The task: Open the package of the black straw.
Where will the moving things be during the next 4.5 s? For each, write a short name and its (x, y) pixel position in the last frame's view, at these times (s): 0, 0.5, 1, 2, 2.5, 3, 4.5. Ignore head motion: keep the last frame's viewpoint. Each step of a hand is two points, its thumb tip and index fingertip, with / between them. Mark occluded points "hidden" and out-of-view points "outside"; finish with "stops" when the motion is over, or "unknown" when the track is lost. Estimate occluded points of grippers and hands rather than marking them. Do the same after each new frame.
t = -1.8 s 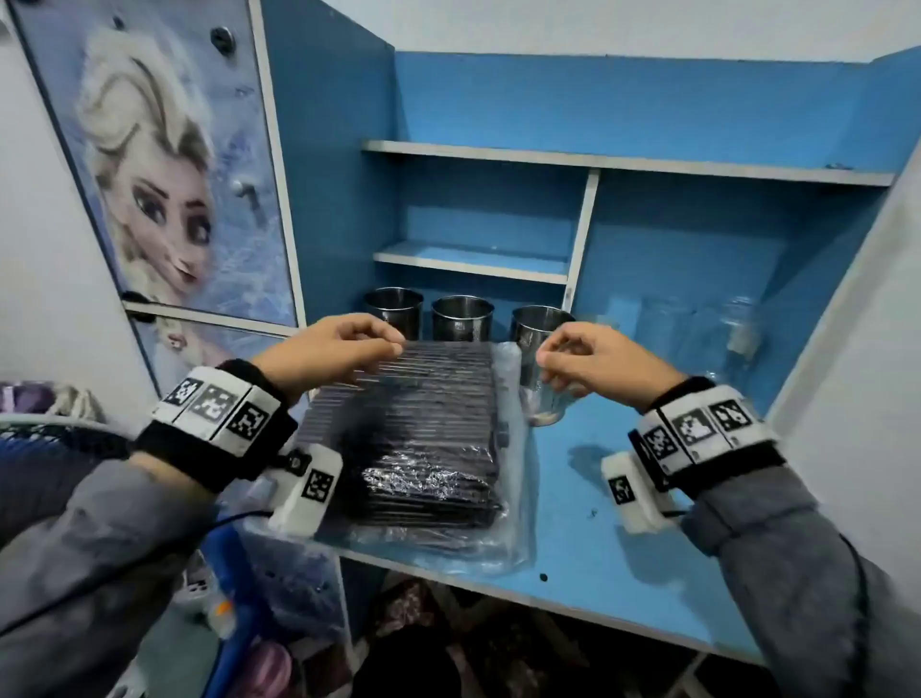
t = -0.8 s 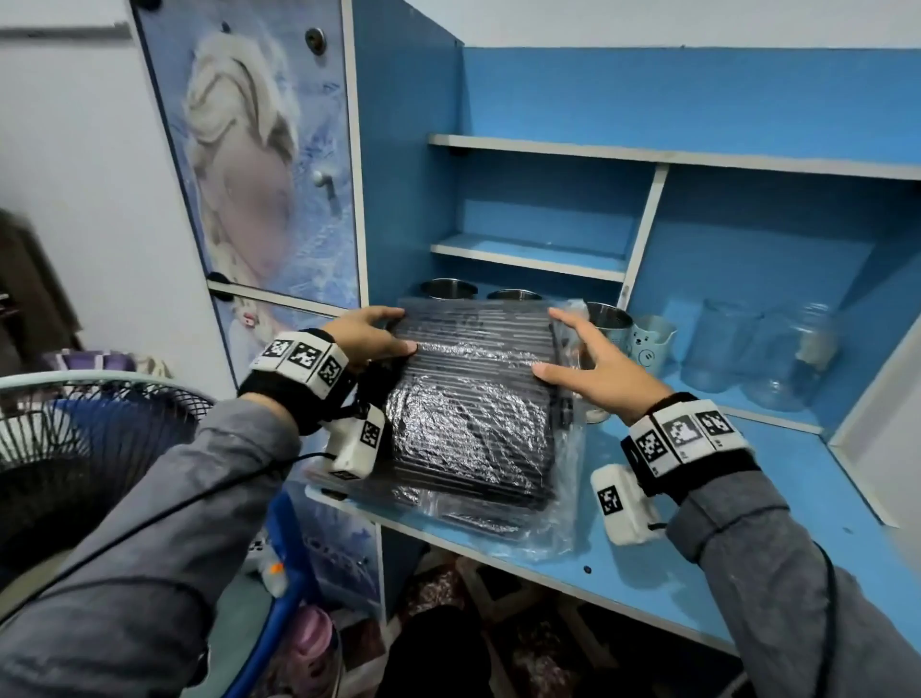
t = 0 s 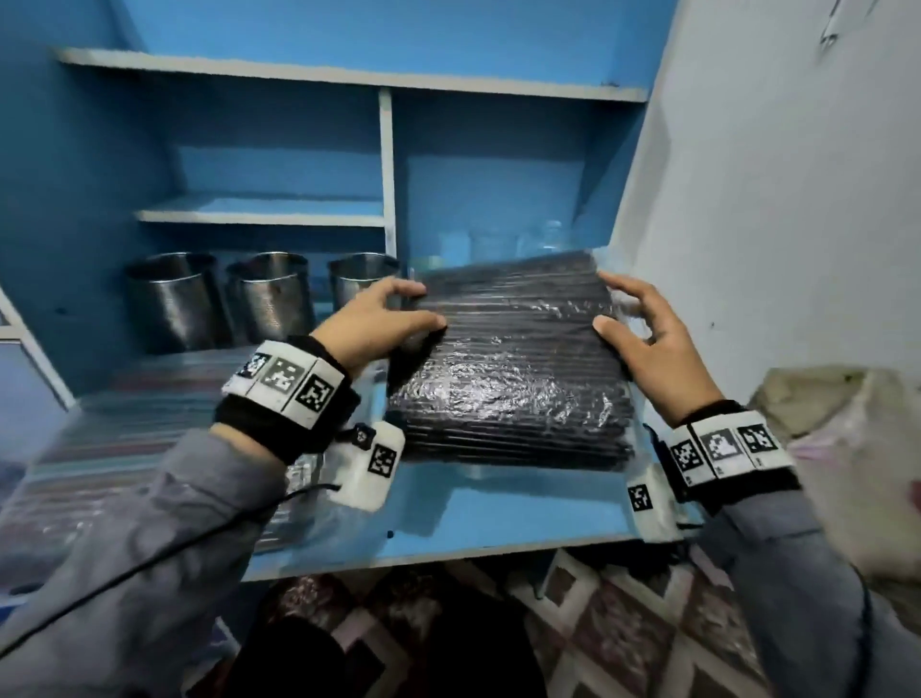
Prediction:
plastic package of black straws: (511, 364) (559, 355) (510, 357) (501, 372) (515, 359) (512, 365) (493, 369)
left hand: (443, 324)/(428, 296) (499, 362)/(478, 354) (467, 345)/(454, 336) (436, 403)/(442, 384) (440, 371)/(462, 332) (421, 358)/(443, 367) (406, 363)/(411, 350)
right hand: (595, 318)/(599, 278) (630, 323)/(628, 300) (550, 352)/(556, 344) (590, 415)/(586, 373) (582, 379)/(591, 352) (593, 367)/(591, 369) (602, 343)/(605, 333)

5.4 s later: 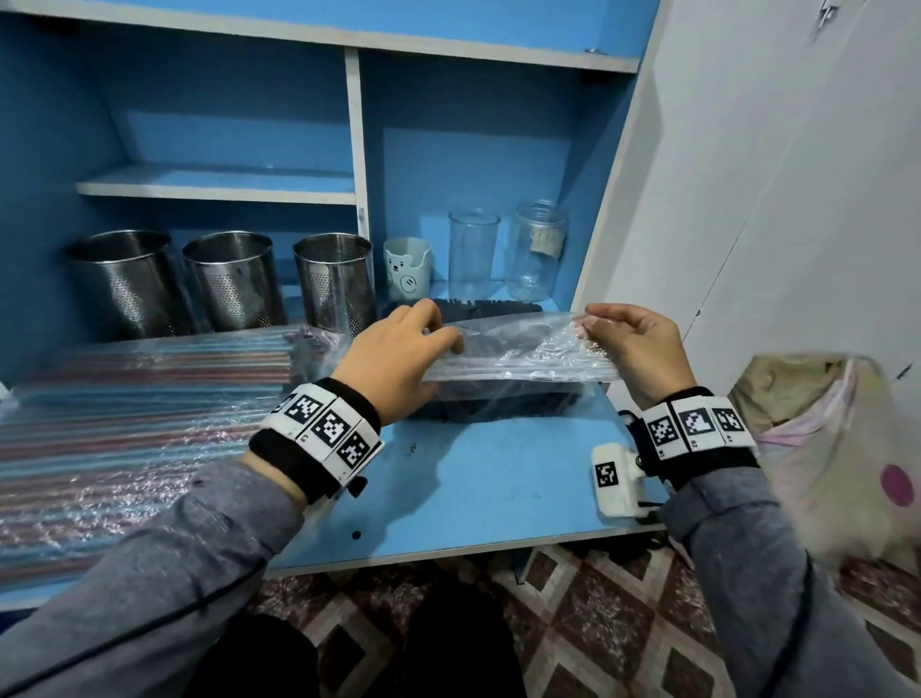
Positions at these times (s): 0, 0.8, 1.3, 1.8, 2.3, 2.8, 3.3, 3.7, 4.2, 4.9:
plastic package of black straws: (501, 360) (484, 359) (463, 370) (468, 375) (463, 376) (470, 369) (471, 366) stops
left hand: (440, 375)/(457, 340) (433, 291)/(440, 293) (438, 355)/(459, 336) (485, 330)/(479, 318) (464, 322)/(468, 325) (429, 304)/(456, 304) (422, 321)/(447, 319) (431, 381)/(407, 299) (422, 356)/(385, 310) (428, 370)/(418, 377)
right hand: (586, 323)/(587, 312) (575, 311)/(573, 314) (473, 302)/(474, 329) (483, 311)/(478, 330) (475, 317)/(476, 342) (490, 351)/(500, 348) (533, 345)/(522, 324) (567, 369)/(544, 305) (556, 354)/(547, 300) (575, 348)/(574, 352)

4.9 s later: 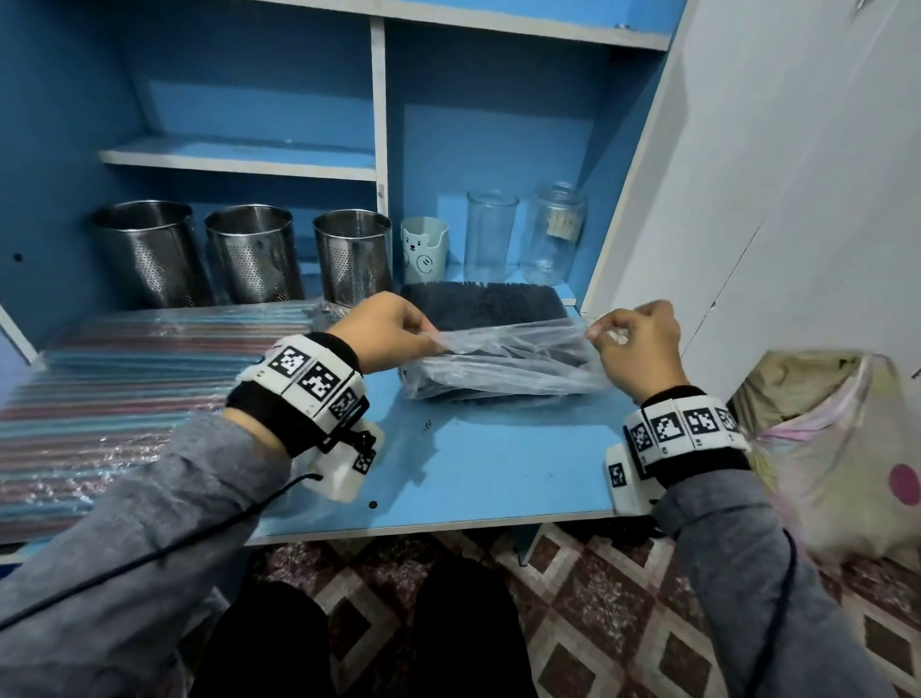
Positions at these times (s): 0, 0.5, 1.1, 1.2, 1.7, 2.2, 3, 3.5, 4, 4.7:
plastic package of black straws: (494, 343) (503, 341) (494, 349) (493, 346) (490, 352) (490, 351) (489, 347) (488, 349) (515, 320) (486, 305)
left hand: (447, 346)/(437, 353) (433, 326)/(464, 313) (454, 365)/(438, 339) (453, 354)/(433, 348) (433, 308)/(441, 303) (434, 349)/(462, 345) (400, 325)/(431, 329) (411, 376)/(447, 333) (436, 308)/(468, 265) (426, 276)/(435, 283)
right hand: (594, 331)/(592, 334) (569, 354)/(569, 341) (549, 340)/(556, 338) (555, 333)/(562, 323) (544, 351)/(527, 335) (563, 360)/(538, 318) (558, 346)/(550, 336) (557, 384)/(538, 346) (586, 314)/(571, 269) (546, 269)/(551, 276)

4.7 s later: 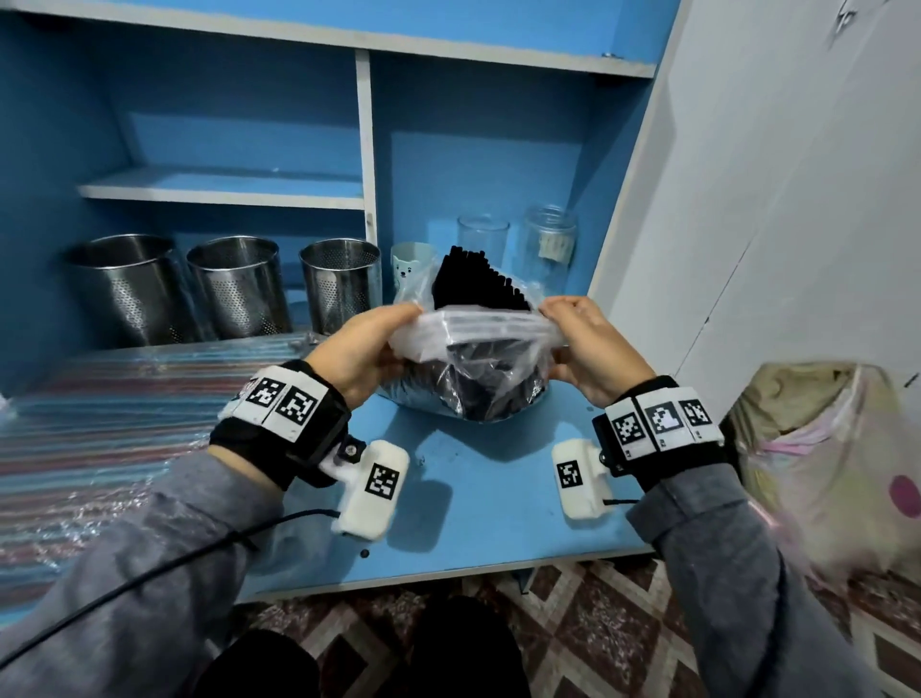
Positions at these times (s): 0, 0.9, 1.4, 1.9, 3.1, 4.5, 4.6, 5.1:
plastic package of black straws: (479, 338) (468, 316) (468, 317) (480, 318) (459, 340) (470, 378) (474, 384) (486, 411)
left hand: (417, 310)/(426, 317) (412, 315)/(398, 288) (458, 312)/(417, 322) (456, 328)/(430, 275) (433, 385)/(411, 367) (378, 356)/(387, 351) (377, 359)/(388, 351) (391, 341)/(403, 352)
right hand: (539, 301)/(545, 307) (525, 297)/(519, 278) (525, 339)/(532, 287) (515, 321)/(554, 270) (517, 285)/(535, 306) (536, 334)/(523, 343) (545, 340)/(539, 343) (576, 354)/(565, 350)

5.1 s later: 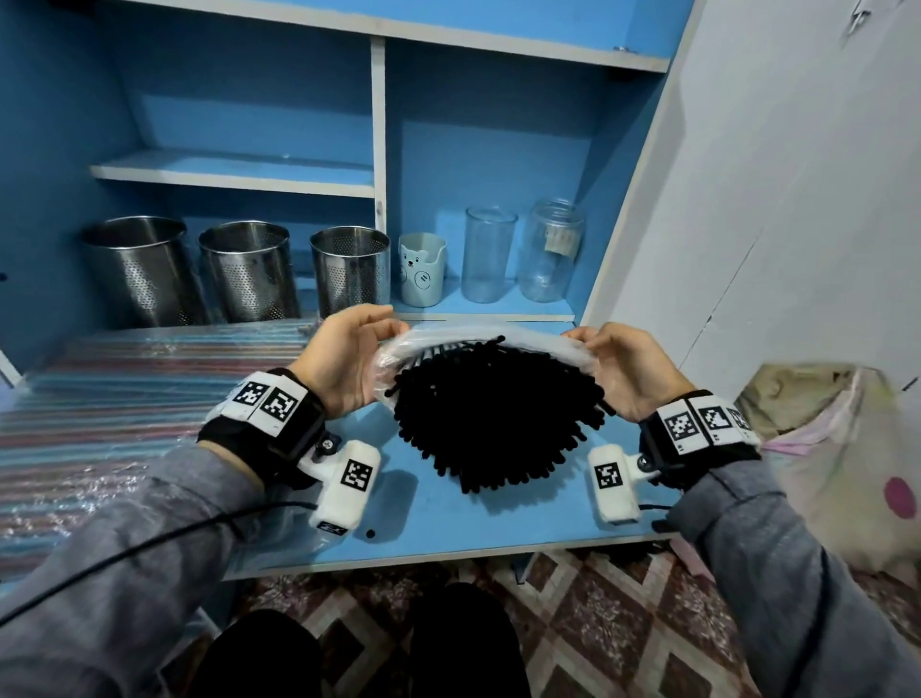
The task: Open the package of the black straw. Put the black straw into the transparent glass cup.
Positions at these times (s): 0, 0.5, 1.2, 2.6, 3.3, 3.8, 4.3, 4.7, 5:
plastic package of black straws: (492, 399) (478, 354) (478, 367) (471, 377) stops
clear glass jar with label: (551, 250) (551, 250) (551, 250) (551, 250) (540, 246) (559, 218) (635, 303) (616, 378) (621, 364)
left hand: (401, 327)/(412, 338) (411, 301)/(407, 328) (404, 324)/(411, 328) (418, 263)/(430, 243) (392, 239)/(345, 229) (383, 224)/(355, 195) (438, 312)/(454, 304) (422, 335)/(440, 322) (423, 316)/(430, 305)
right hand: (582, 345)/(571, 340) (558, 322)/(546, 321) (551, 332)/(544, 336) (528, 244)/(541, 231) (526, 213)/(584, 208) (562, 176)/(615, 166) (622, 256)/(694, 227) (596, 345)/(647, 308) (590, 297)/(649, 261)

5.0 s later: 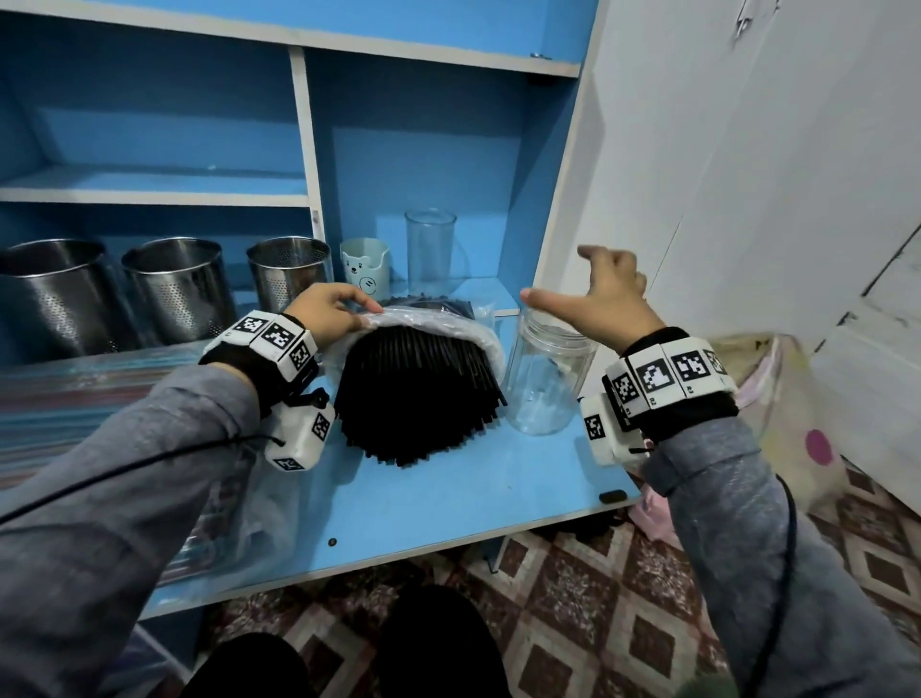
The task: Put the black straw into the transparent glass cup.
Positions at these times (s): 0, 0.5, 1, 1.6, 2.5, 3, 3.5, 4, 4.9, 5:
plastic package of black straws: (420, 377) (401, 379) (398, 380) (400, 385) (421, 367) stops
clear glass jar with label: (547, 371) (547, 371) (547, 371) (547, 371) (547, 371) (547, 371) (547, 371) (547, 371) (567, 380) (566, 380)
bunch of black straws: hidden hidden hidden hidden (454, 351) (527, 267) (514, 388) (554, 298) (552, 357) (551, 359)
left hand: (369, 321)/(375, 310) (379, 320)/(386, 312) (368, 329)/(385, 326) (373, 328)/(388, 322) (435, 367)/(445, 301) (541, 312)/(507, 331) (547, 418)/(535, 419) (570, 340)/(577, 307) (591, 370)/(570, 312) (595, 369)/(568, 308)
right hand: (525, 291)/(576, 254) (402, 355)/(400, 333) (417, 358)/(408, 348) (430, 364)/(413, 346) (492, 389)/(466, 376) (540, 226)/(540, 182) (493, 335)/(488, 336) (503, 310)/(510, 304) (529, 322)/(543, 320) (529, 312)/(549, 306)

